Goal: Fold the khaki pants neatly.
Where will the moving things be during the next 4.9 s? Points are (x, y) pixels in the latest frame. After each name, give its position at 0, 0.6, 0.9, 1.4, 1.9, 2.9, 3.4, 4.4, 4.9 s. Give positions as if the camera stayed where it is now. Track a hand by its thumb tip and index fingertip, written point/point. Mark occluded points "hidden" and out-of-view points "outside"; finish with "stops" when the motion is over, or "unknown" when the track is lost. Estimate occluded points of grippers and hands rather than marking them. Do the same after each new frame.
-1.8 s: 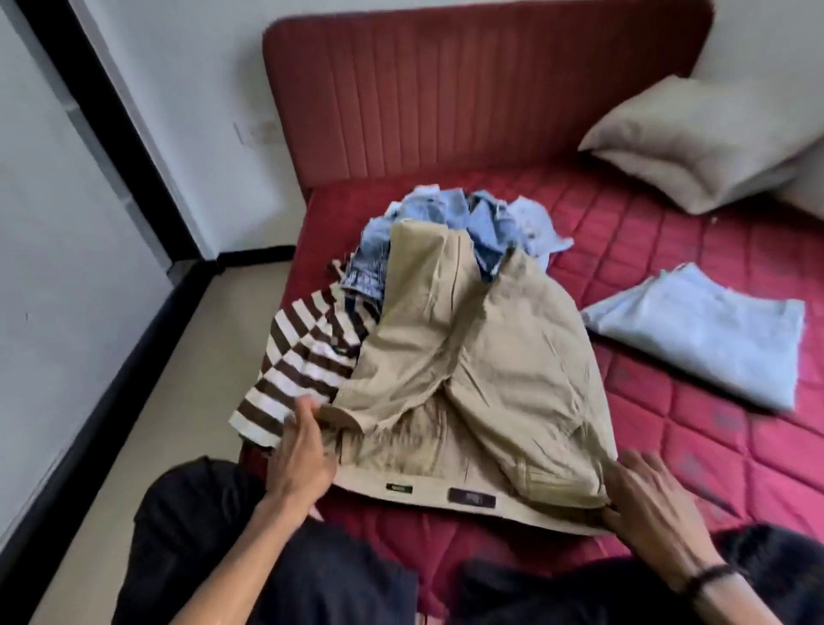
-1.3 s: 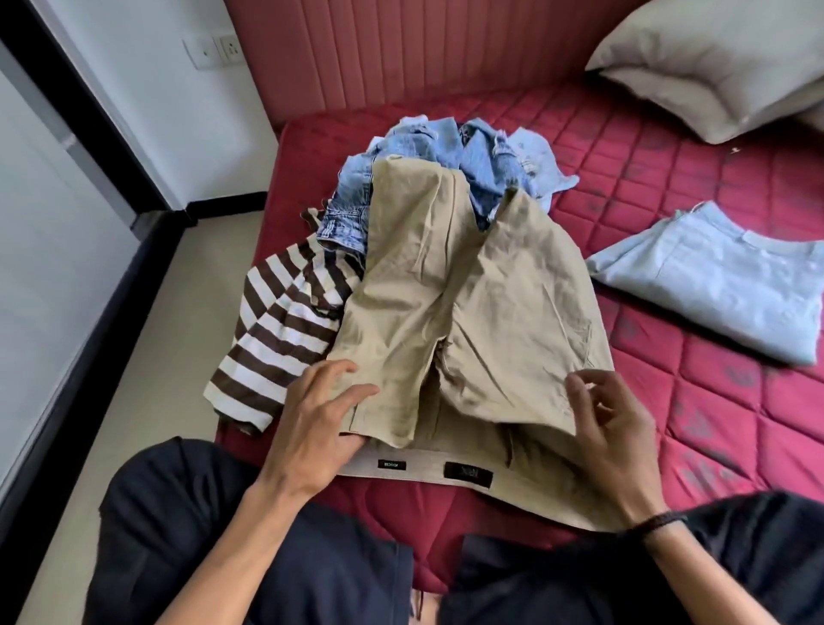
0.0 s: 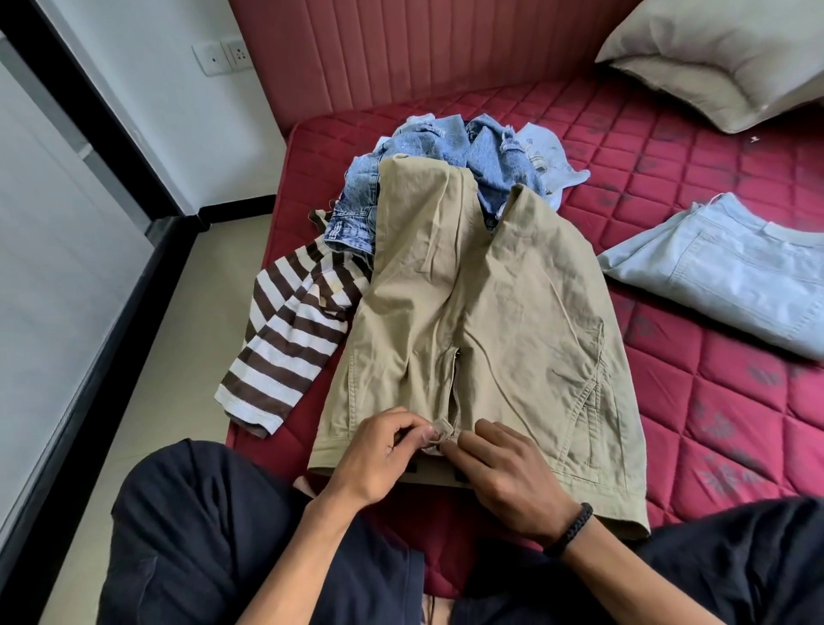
left hand: (432, 425)/(438, 431) (432, 423)/(442, 438) (444, 436)/(444, 441) (441, 441)/(443, 445) (440, 453)/(455, 437) (471, 356)/(444, 348) (481, 394)/(450, 367) unknown
right hand: (459, 454)/(447, 439) (451, 459)/(441, 451) (456, 460)/(444, 458) (453, 457)/(443, 445) (456, 454)/(455, 463) (467, 385)/(462, 383) (497, 516)/(478, 464) unknown

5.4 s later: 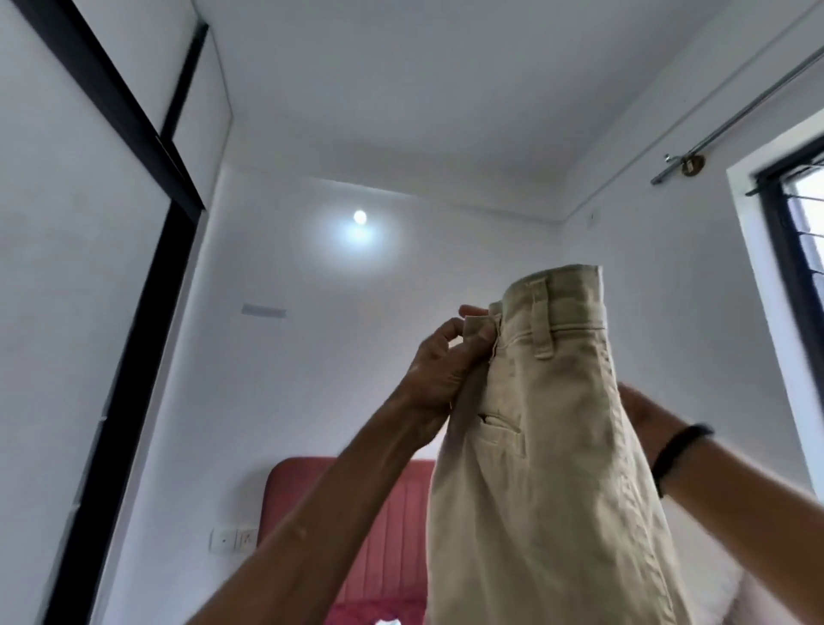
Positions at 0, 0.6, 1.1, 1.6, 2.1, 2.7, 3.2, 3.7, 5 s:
khaki pants: (547, 483) (537, 607) (544, 430) (537, 456) (527, 483) (537, 296) outside outside outside
left hand: (496, 336)/(491, 341) (490, 437)/(497, 448) (488, 312)/(513, 330) (523, 314)/(518, 350) (504, 303)/(503, 297) (482, 342)/(474, 352) unknown

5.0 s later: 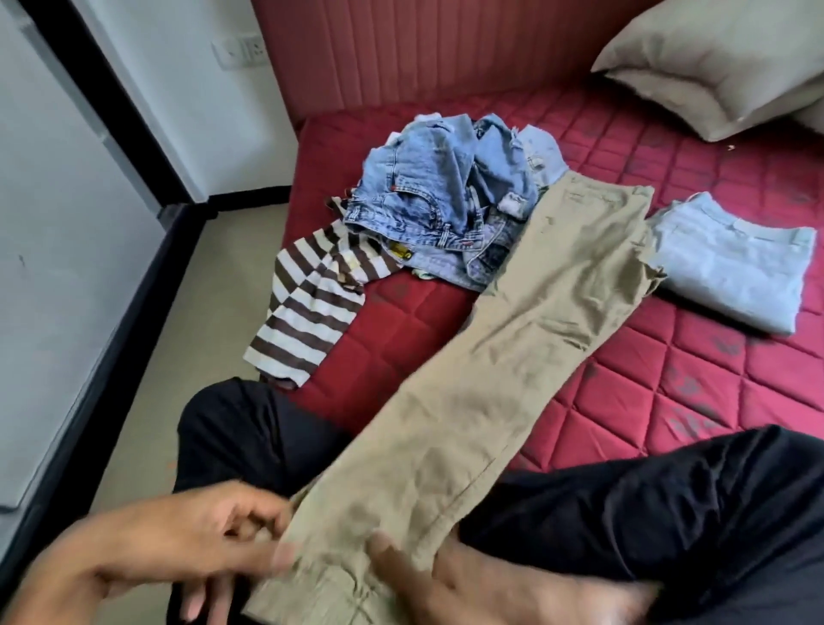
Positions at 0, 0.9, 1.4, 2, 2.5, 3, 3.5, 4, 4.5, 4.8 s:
khaki pants: (496, 374) (505, 360) (575, 251) (566, 279) (554, 329) (527, 349) (517, 385) (523, 362) (518, 363) (546, 367)
left hand: (307, 559)/(303, 555) (351, 462)/(367, 398) (576, 324)/(569, 271) (472, 356)/(507, 322) (442, 391)/(461, 398) (487, 248)/(481, 261) (507, 277)/(496, 282) (506, 361)/(513, 329) (506, 341)/(443, 329) (591, 324)/(569, 297)
right hand: (386, 519)/(416, 483) (374, 557)/(371, 460) (653, 197)/(645, 185) (525, 363)/(519, 331) (564, 431)/(543, 428) (595, 273)/(589, 267) (572, 312)/(577, 309) (526, 344)/(532, 321) (513, 363)/(528, 338) (546, 261)/(544, 282)

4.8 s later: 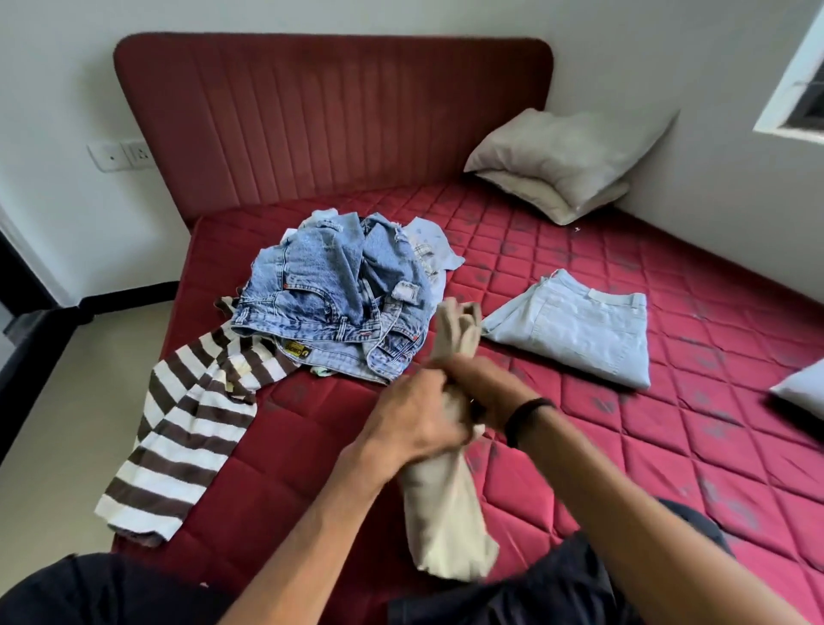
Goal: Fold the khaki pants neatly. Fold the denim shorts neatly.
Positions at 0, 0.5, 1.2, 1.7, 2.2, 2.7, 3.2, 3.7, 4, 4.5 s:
khaki pants: (445, 464) (448, 472) (520, 383) (573, 331) (576, 324) stops
blue denim shorts: (335, 290) (335, 290) (335, 290) (335, 290) (335, 290) (335, 290) (335, 290) (335, 290) (338, 297) (352, 257)
left hand: (471, 421)/(450, 393) (396, 466)/(352, 451) (496, 363)/(488, 349) (561, 304)/(529, 310) (504, 364)/(489, 344) (417, 420)/(409, 397) (298, 388)/(293, 373) (319, 392)/(309, 356) (326, 394)/(319, 363) (314, 325)/(316, 300)
right hand: (425, 359)/(427, 379) (511, 449)/(514, 463) (590, 356)/(602, 381) (631, 323)/(631, 334) (621, 349)/(630, 361) (490, 425)/(505, 418) (361, 391)/(380, 386) (394, 336)/(395, 331) (381, 385)/(363, 371) (404, 221)/(414, 221)

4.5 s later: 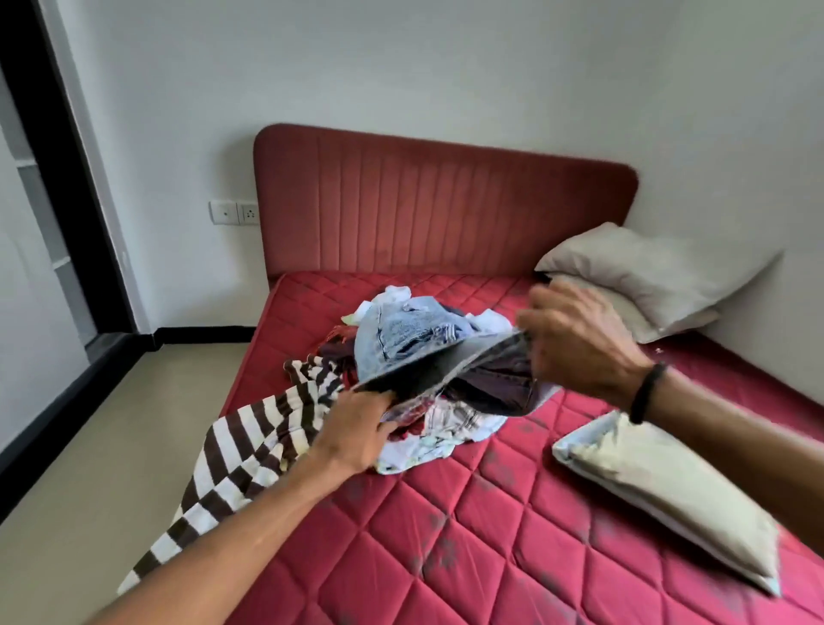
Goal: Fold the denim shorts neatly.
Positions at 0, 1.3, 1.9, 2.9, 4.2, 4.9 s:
blue denim shorts: (438, 350) (523, 283) (437, 536) (431, 536) (430, 544) (428, 542)
left hand: (394, 421)/(401, 395) (362, 150)/(333, 120) outside/(327, 606) outside/(404, 612) outside outside
right hand: (532, 344)/(540, 343) outside outside outside outside outside

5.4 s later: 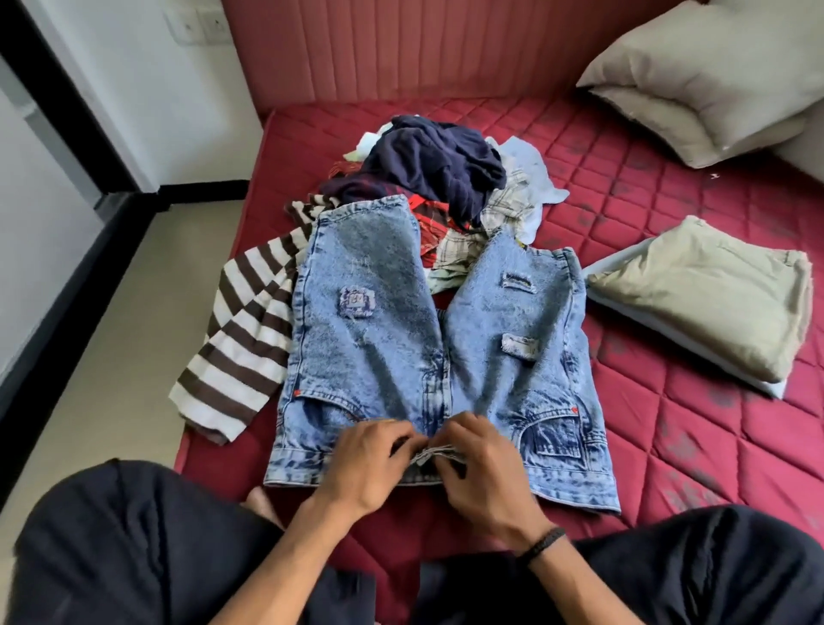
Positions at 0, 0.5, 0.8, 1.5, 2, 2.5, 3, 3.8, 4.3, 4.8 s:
blue denim shorts: (440, 361) (442, 349) (441, 349) (439, 354) (435, 359) (429, 359) (347, 343) (390, 251) (538, 192) (493, 365)
left hand: (430, 436)/(417, 445) (423, 372)/(437, 359) (430, 375)/(436, 363) (434, 404)/(439, 365) (427, 420)/(419, 369) (323, 432)/(281, 419) (287, 427)/(293, 414) (319, 254)/(274, 221) (380, 431)/(335, 337) (253, 305)/(253, 288)
right hand: (436, 457)/(437, 449) (434, 386)/(432, 379) (434, 395)/(427, 389) (446, 438)/(437, 436) (479, 457)/(490, 445) (556, 408)/(577, 415) (303, 453)/(285, 434) (412, 106)/(396, 85) unknown

